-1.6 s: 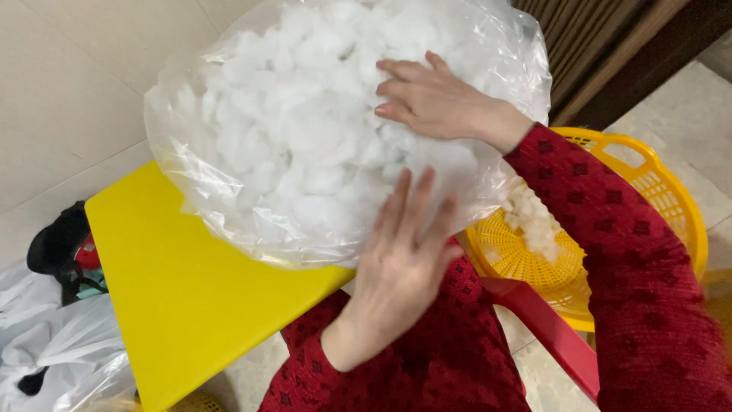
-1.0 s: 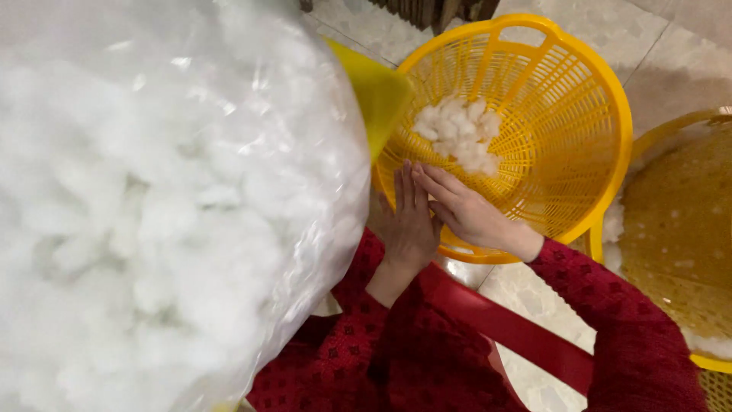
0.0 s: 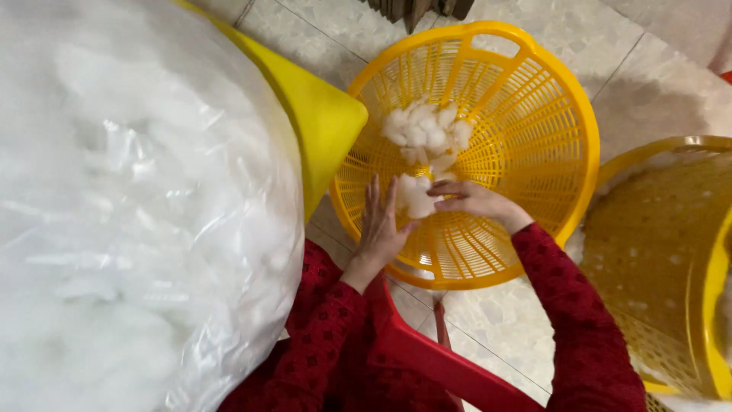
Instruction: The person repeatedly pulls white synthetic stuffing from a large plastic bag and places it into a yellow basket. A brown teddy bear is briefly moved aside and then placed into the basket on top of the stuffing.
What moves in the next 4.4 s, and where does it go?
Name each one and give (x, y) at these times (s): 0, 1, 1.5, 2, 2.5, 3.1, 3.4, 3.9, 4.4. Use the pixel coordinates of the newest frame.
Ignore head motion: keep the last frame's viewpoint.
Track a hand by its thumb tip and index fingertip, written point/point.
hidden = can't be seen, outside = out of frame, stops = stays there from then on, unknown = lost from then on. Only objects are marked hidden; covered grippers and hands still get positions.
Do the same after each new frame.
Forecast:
clump of white stuffing: (416, 197) outside hidden hidden hidden hidden hidden hidden hidden
left hand: (418, 226)/(392, 178) outside (15, 326)/outside (41, 334)/outside outside/(54, 369) outside (403, 267)/(408, 239) (411, 229)/(410, 206) (395, 245)/(393, 224)
right hand: (441, 207)/(433, 196) outside (8, 305)/outside (12, 345)/outside (139, 387)/(65, 348) outside/(188, 401) (426, 214)/(430, 190) (424, 212)/(428, 186) (425, 201)/(435, 184)

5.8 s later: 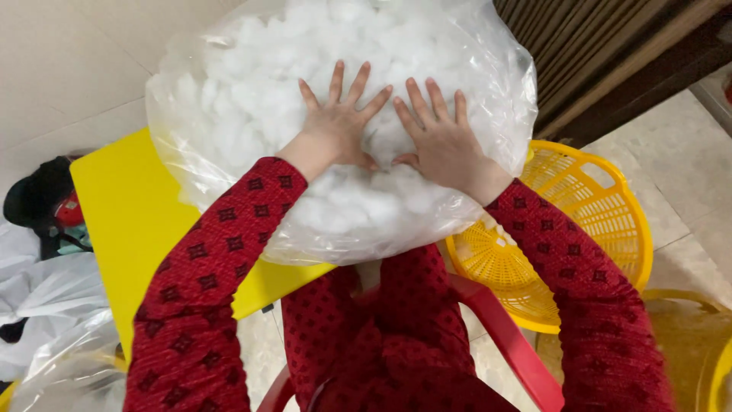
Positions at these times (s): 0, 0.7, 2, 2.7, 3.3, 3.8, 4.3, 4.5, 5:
large handful of white stuffing: (511, 215) (511, 215) (511, 215) (511, 215) (511, 215) (509, 227) (495, 241) (530, 245) (594, 252)
left hand: (373, 176)/(390, 87) (373, 166)/(385, 99) (339, 170)/(340, 96) (521, 316)/(545, 299) (521, 255)/(528, 239) (495, 256)/(500, 247) (502, 255)/(510, 245) (506, 261)/(510, 250) (580, 272)/(578, 248)
right hand: (393, 160)/(397, 96) (429, 124)/(433, 85) (412, 175)/(413, 106) (539, 263)/(524, 203) (494, 244)/(507, 224) (488, 226)/(493, 213) (501, 248)/(504, 243) (542, 247)/(539, 242) (613, 260)/(612, 245)

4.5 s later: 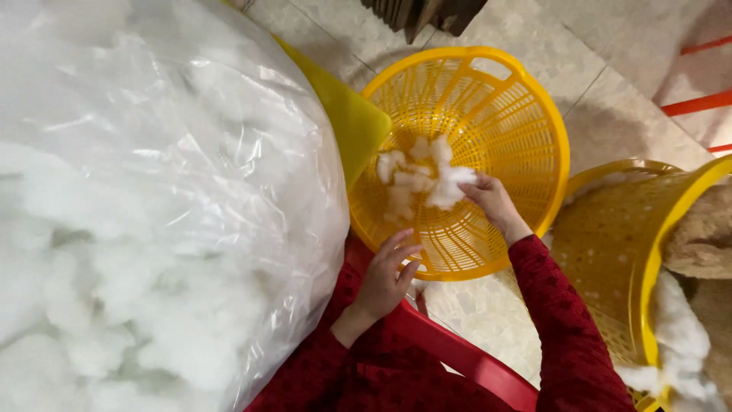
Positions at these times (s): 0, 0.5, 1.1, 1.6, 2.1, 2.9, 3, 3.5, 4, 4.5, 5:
large clear plastic bag of stuffing: (154, 212) (154, 212) (154, 212) (154, 212) (154, 212) (154, 212) (154, 212) (154, 212) (140, 203) (107, 209) (136, 203)
large handful of white stuffing: (451, 185) (495, 256) outside hidden hidden hidden hidden hidden hidden hidden hidden
left hand: (417, 265)/(418, 247) (483, 307)/(475, 261) outside outside (109, 327)/(1, 272) (77, 341)/outside (59, 363)/outside (138, 331)/(102, 268) outside/(61, 323) (239, 279)/(256, 240) (162, 373)/(142, 281)
right hand: (462, 186)/(458, 179) (518, 261)/(512, 240) outside outside (111, 268)/(57, 199) (69, 279)/(18, 208) (86, 338)/(7, 261) (239, 230)/(199, 212) (237, 335)/(226, 311) (269, 398)/(259, 399) outside

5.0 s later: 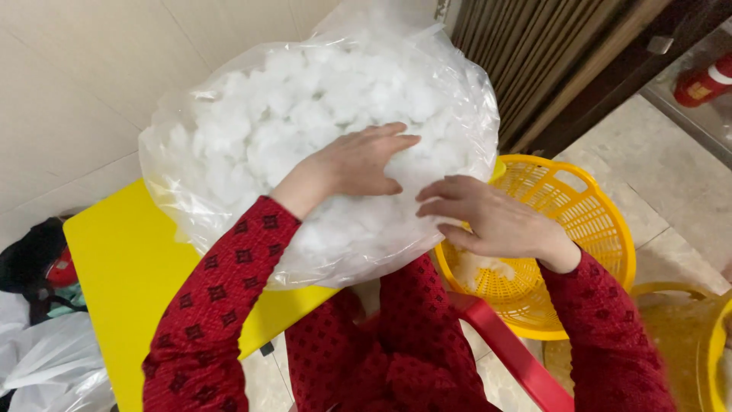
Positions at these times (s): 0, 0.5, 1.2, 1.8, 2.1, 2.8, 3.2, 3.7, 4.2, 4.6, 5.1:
clump of white stuffing: (511, 240) (511, 240) (511, 240) (511, 240) (511, 240) (514, 233) (532, 242) hidden hidden hidden hidden
left hand: (392, 192)/(412, 136) (325, 206)/(332, 151) (413, 267)/(416, 219) (506, 288)/(510, 269) (510, 284)/(511, 269) (485, 299)/(486, 290) (516, 259)/(514, 231) (330, 244)/(304, 205) (402, 295)/(400, 262) (528, 305)/(526, 257) (511, 287)/(506, 253)
right hand: (443, 229)/(424, 211) (414, 139)/(417, 105) (484, 192)/(483, 155) (520, 284)/(526, 271) (502, 265)/(510, 253) (511, 230)/(514, 230) (554, 229)/(540, 230) (369, 173)/(369, 163) (376, 196)/(368, 184) (500, 240)/(539, 207) (491, 270)/(502, 254)

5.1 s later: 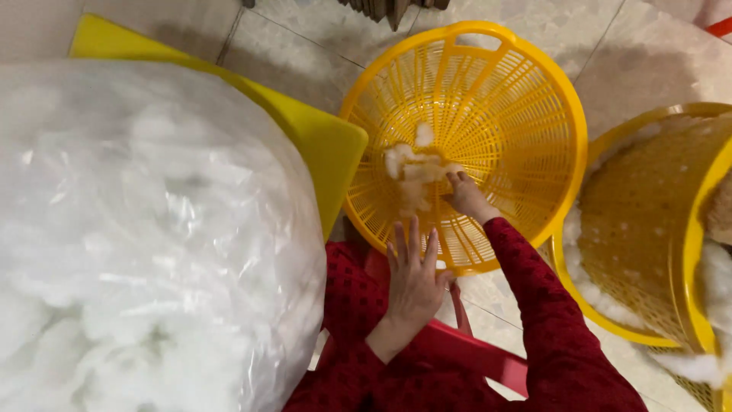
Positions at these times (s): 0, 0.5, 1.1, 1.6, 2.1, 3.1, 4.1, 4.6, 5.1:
large clear plastic bag of stuffing: (149, 246) (149, 246) (149, 246) (149, 246) (149, 246) (162, 207) (159, 205) (137, 254) (137, 254)
clump of white stuffing: (400, 160) (408, 158) (419, 182) (304, 368) hidden hidden hidden hidden hidden
left hand: (451, 271)/(432, 230) (417, 245)/(416, 222) (421, 255)/(384, 218) outside (170, 371)/(91, 323) outside outside (385, 303)/(388, 284) (408, 233)/(409, 207)
right hand: (440, 195)/(446, 168) (392, 172)/(397, 160) (437, 195)/(429, 187) (342, 377)/(321, 387) (140, 357)/(73, 335) (214, 357)/(198, 323) outside/(186, 401) (400, 266)/(395, 255) (415, 182)/(419, 157)

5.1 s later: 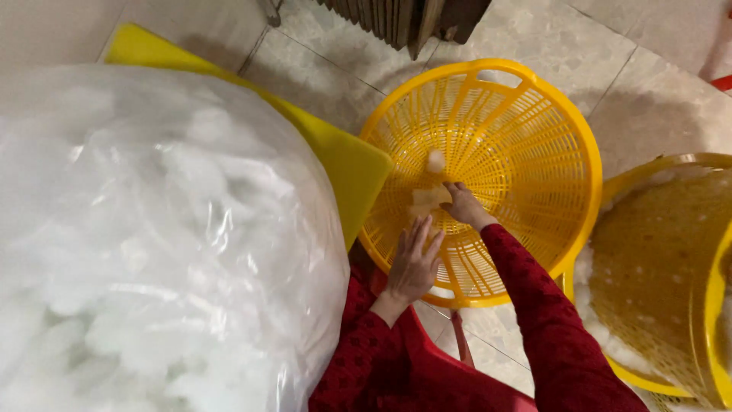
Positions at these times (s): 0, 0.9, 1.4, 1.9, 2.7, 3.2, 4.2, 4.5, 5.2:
large clear plastic bag of stuffing: (160, 246) (160, 246) (160, 246) (160, 246) (160, 246) (160, 246) (174, 211) (152, 237) (123, 353)
small wad of white stuffing: (435, 161) (435, 161) (435, 161) (436, 198) (439, 258) (270, 397) hidden hidden hidden
left hand: (439, 259)/(441, 231) (419, 240)/(409, 215) (429, 245)/(400, 206) (420, 240)/(409, 219) (443, 278)/(433, 249) outside outside outside (411, 341)/(428, 318)
right hand: (440, 204)/(445, 179) (426, 189)/(424, 176) (429, 200)/(419, 180) (390, 190)/(392, 179) (481, 271)/(459, 259) outside outside outside (489, 265)/(483, 238)

